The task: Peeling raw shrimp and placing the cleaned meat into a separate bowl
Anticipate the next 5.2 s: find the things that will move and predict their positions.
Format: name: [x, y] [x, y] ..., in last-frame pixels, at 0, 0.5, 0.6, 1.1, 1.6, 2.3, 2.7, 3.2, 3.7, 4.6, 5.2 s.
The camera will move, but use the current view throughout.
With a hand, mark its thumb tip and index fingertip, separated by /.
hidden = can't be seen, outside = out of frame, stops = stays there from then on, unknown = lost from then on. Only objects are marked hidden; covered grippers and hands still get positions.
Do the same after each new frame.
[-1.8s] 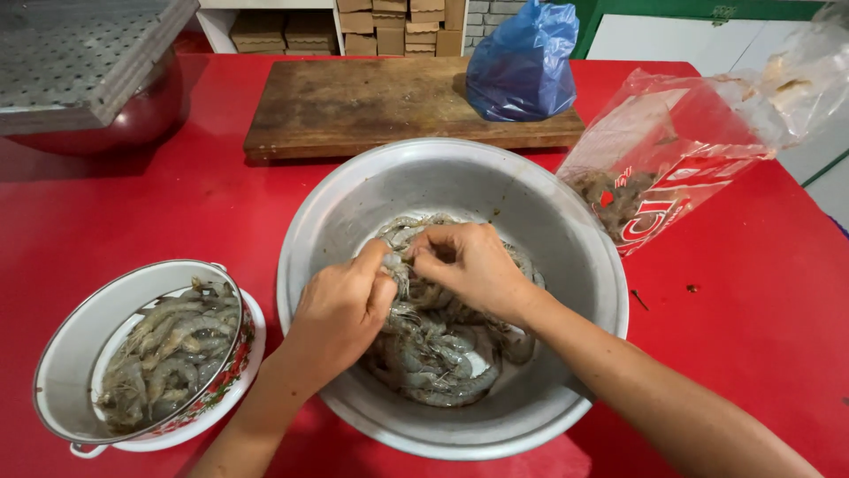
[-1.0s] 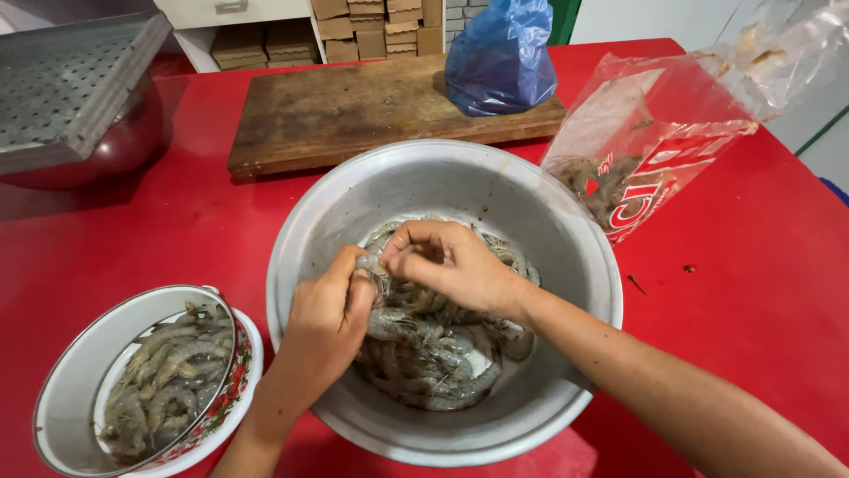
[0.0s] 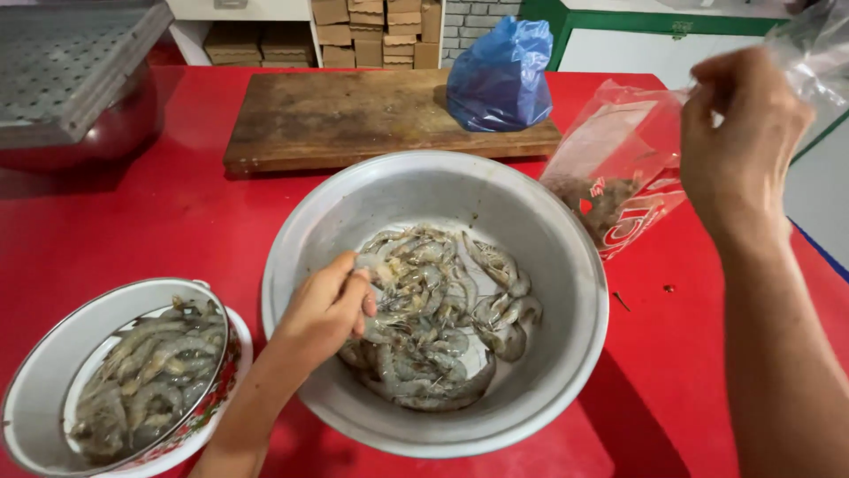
raw grey shrimp: [369, 268] [369, 278] [369, 277] [380, 289] [385, 300] [382, 307] [374, 308] [383, 305] [380, 297] [389, 305] [367, 279]
left hand: [364, 273]/[369, 295] [378, 298]/[376, 317] [373, 299]/[377, 311] [385, 296]/[384, 291] [382, 304]/[379, 311] [369, 313]/[370, 328] [372, 316]/[368, 348] [370, 312]/[374, 330] [374, 298]/[372, 302] [375, 313]/[393, 300] [351, 279]/[352, 296]
right hand: [716, 93]/[703, 73] [380, 290]/[378, 279] [383, 290]/[385, 278] [392, 289]/[394, 284] [394, 302]/[392, 298] [391, 306]/[384, 296] [390, 311]/[384, 299] [395, 299]/[393, 282] [388, 291]/[381, 285] [393, 294]/[411, 272] [368, 301]/[368, 276]

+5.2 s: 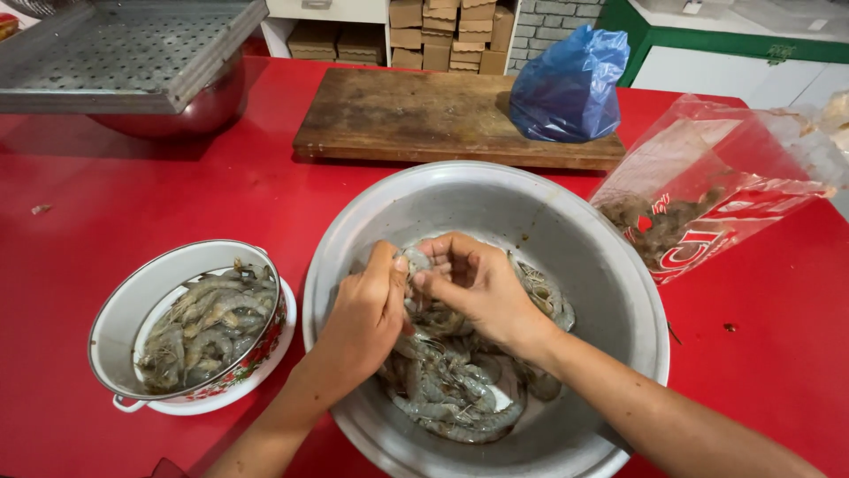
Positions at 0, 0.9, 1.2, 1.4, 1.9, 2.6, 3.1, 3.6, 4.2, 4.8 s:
raw grey shrimp: [414, 266] [438, 279] [432, 288] [434, 285] [418, 271] [410, 274] [410, 276] [420, 275] [423, 276] [436, 269]
left hand: [399, 263]/[397, 279] [426, 290]/[453, 256] [407, 310]/[450, 262] [415, 305]/[437, 279] [418, 284]/[424, 277] [408, 282]/[417, 277] [425, 285]/[424, 277] [414, 280]/[423, 266] [422, 285]/[422, 276] [454, 299]/[424, 290]
right hand: [411, 286]/[414, 263] [444, 268]/[437, 268] [447, 273]/[438, 269] [446, 277]/[437, 272] [432, 294]/[438, 277] [438, 276]/[444, 275] [433, 289]/[443, 282] [438, 276]/[435, 282] [424, 292]/[432, 275] [444, 270]/[448, 262]

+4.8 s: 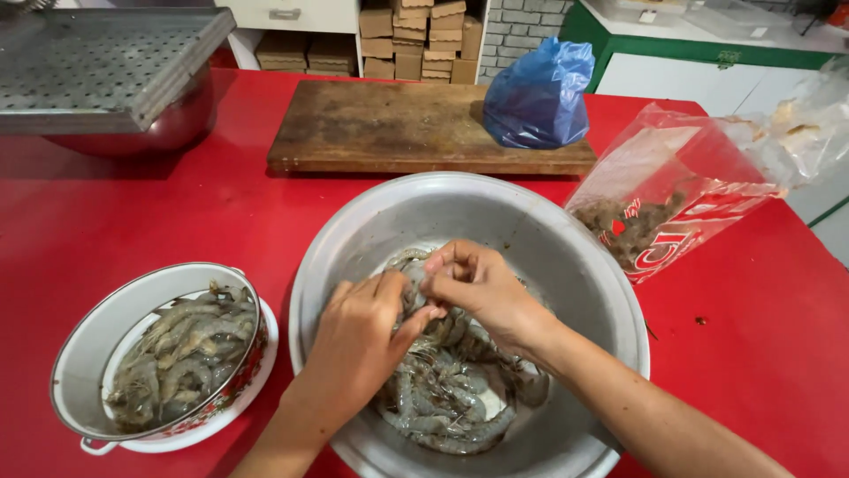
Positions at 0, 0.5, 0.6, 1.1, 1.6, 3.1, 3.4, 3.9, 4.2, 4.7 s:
raw grey shrimp: [417, 283] [410, 293] [409, 296] [407, 320] [415, 325] [414, 276] [412, 280] [380, 264] [378, 266] [199, 268]
left hand: [437, 313]/[406, 304] [391, 301]/[397, 300] [397, 297]/[391, 312] [409, 306]/[399, 324] [410, 310]/[405, 331] [396, 288]/[401, 319] [388, 279]/[394, 314] [366, 265]/[380, 290] [360, 259]/[372, 286] [175, 272]/[203, 297]
right hand: [425, 284]/[429, 275] [421, 283]/[425, 282] [420, 285]/[422, 277] [407, 312]/[411, 310] [404, 307]/[421, 312] [415, 286]/[404, 275] [411, 293]/[407, 286] [414, 317]/[418, 319] [596, 149]/[573, 163] [762, 149]/[740, 135]

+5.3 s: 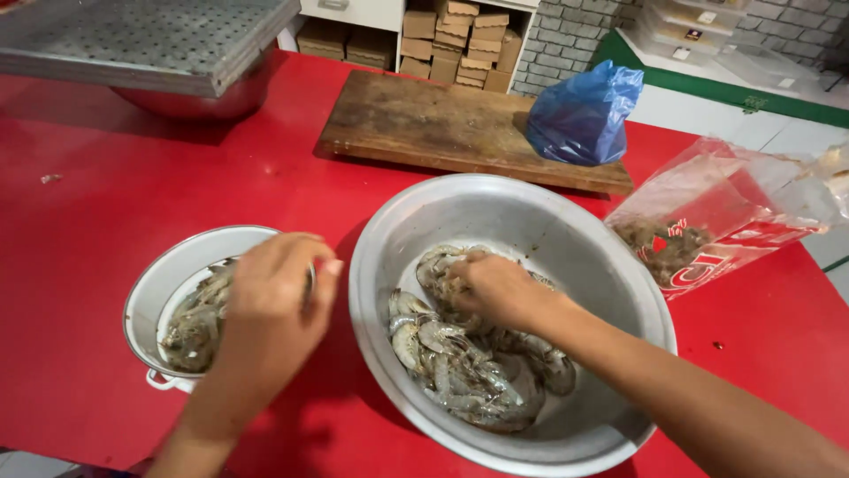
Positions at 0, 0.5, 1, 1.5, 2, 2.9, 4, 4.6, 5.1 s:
clump of shrimp shell scraps: hidden [450, 289] [491, 273] [792, 140] hidden hidden hidden hidden hidden
left hand: [330, 261]/[330, 265] [429, 284]/[423, 289] [418, 290]/[423, 289] [412, 293]/[423, 292] [409, 288]/[422, 293] [409, 287]/[419, 282] [415, 289]/[419, 291] [411, 281]/[422, 279] [426, 271]/[426, 268]
right hand: [453, 301]/[450, 276] [446, 304]/[445, 298] [474, 261]/[467, 259] [794, 94]/[800, 95] [767, 179]/[754, 176] [679, 347]/[680, 348] [725, 340]/[727, 330] [461, 279]/[472, 277] [439, 284]/[451, 277]

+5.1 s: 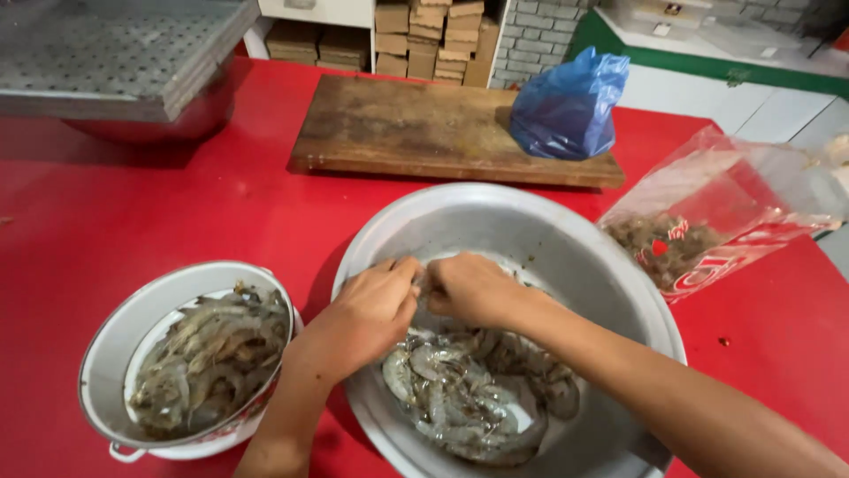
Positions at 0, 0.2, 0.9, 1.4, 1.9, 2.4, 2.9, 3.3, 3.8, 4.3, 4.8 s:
raw grey shrimp: [423, 281] [442, 267] [451, 265] [463, 261] [460, 262] [453, 256] [452, 249] [452, 241] [454, 252] [432, 235] [434, 247]
left hand: [413, 295]/[413, 290] [441, 285]/[438, 272] [432, 271]/[437, 273] [441, 262]/[441, 264] [431, 269]/[448, 266] [432, 258]/[450, 258] [432, 249]/[451, 253] [429, 239]/[451, 244] [434, 248]/[453, 253] [420, 240]/[428, 243] [422, 251]/[424, 264]
right hand: [430, 301]/[442, 292] [457, 268]/[454, 260] [462, 268]/[467, 268] [474, 248]/[466, 253] [467, 266]/[472, 263] [459, 262]/[459, 257] [470, 259]/[472, 242] [478, 250]/[481, 234] [465, 248]/[465, 251] [498, 236]/[504, 239] [841, 112]/[813, 126]

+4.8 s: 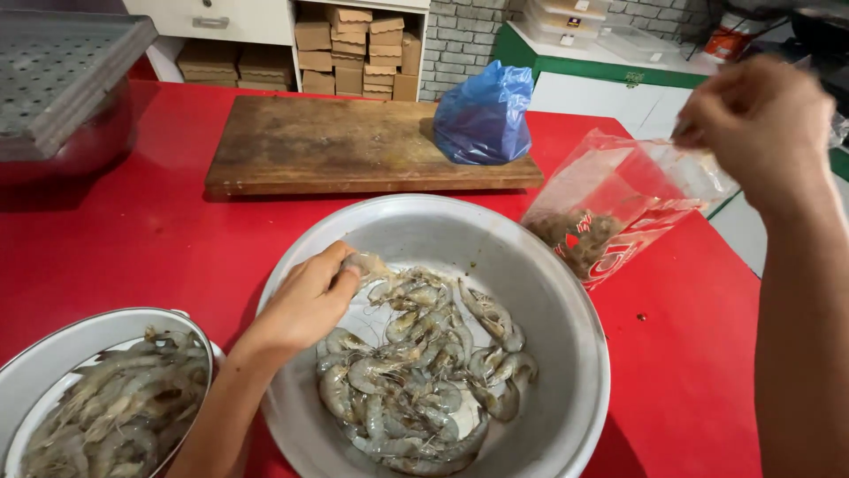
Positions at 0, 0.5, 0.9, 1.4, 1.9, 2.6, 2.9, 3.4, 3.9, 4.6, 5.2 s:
raw grey shrimp: [365, 264] [377, 272] [370, 285] [379, 281] [384, 277] [371, 263] [372, 265] [374, 266] [382, 267] [376, 273] [373, 267]
left hand: [352, 269]/[357, 282] [363, 280]/[369, 297] [371, 287]/[359, 313] [372, 284]/[367, 312] [366, 274]/[381, 290] [378, 281]/[380, 272] [380, 280]/[388, 278] [403, 297]/[354, 238] [385, 284]/[380, 283] [367, 274]/[364, 290] [359, 268]/[365, 287]
right hand: [701, 107]/[682, 121] [414, 263]/[404, 247] [385, 298]/[391, 289] [391, 283]/[391, 278] [396, 274]/[390, 263] [387, 281]/[388, 255] [393, 281]/[390, 262] [403, 265]/[402, 259] [388, 271]/[393, 257] [400, 280]/[397, 271] [399, 251]/[386, 256]

